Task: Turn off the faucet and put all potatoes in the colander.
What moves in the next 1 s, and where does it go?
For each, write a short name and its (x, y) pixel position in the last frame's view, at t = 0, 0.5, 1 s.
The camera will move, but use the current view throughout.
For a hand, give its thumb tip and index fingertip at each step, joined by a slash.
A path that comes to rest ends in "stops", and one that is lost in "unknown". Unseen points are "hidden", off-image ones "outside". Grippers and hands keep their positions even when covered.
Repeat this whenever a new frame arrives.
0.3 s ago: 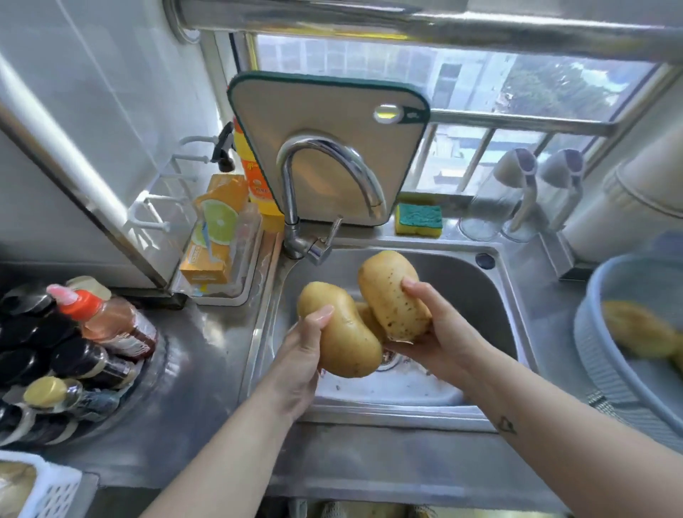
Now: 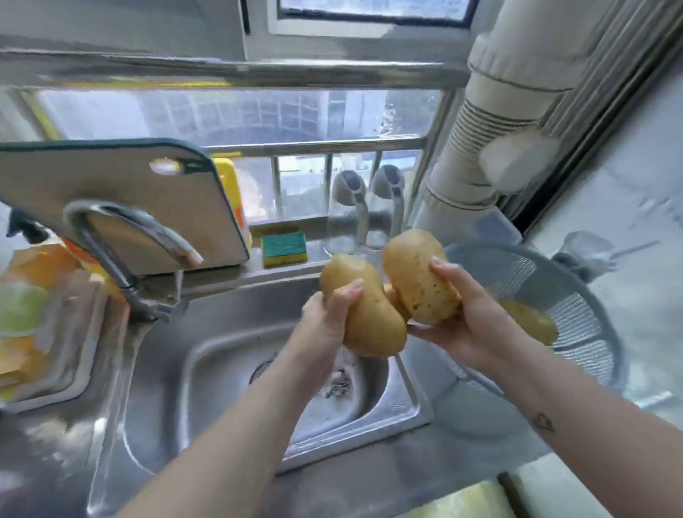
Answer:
smooth yellow potato: (365, 308) (527, 326) (505, 306)
speckled yellow potato: (420, 277) (565, 324) (543, 318)
brownish potato: (396, 302) (467, 334) (519, 357)
left hand: (368, 281)/(369, 283) (560, 293)/(514, 308) (528, 324)/(491, 297)
right hand: (425, 263)/(399, 276) (558, 305)/(542, 322) (529, 336)/(548, 304)

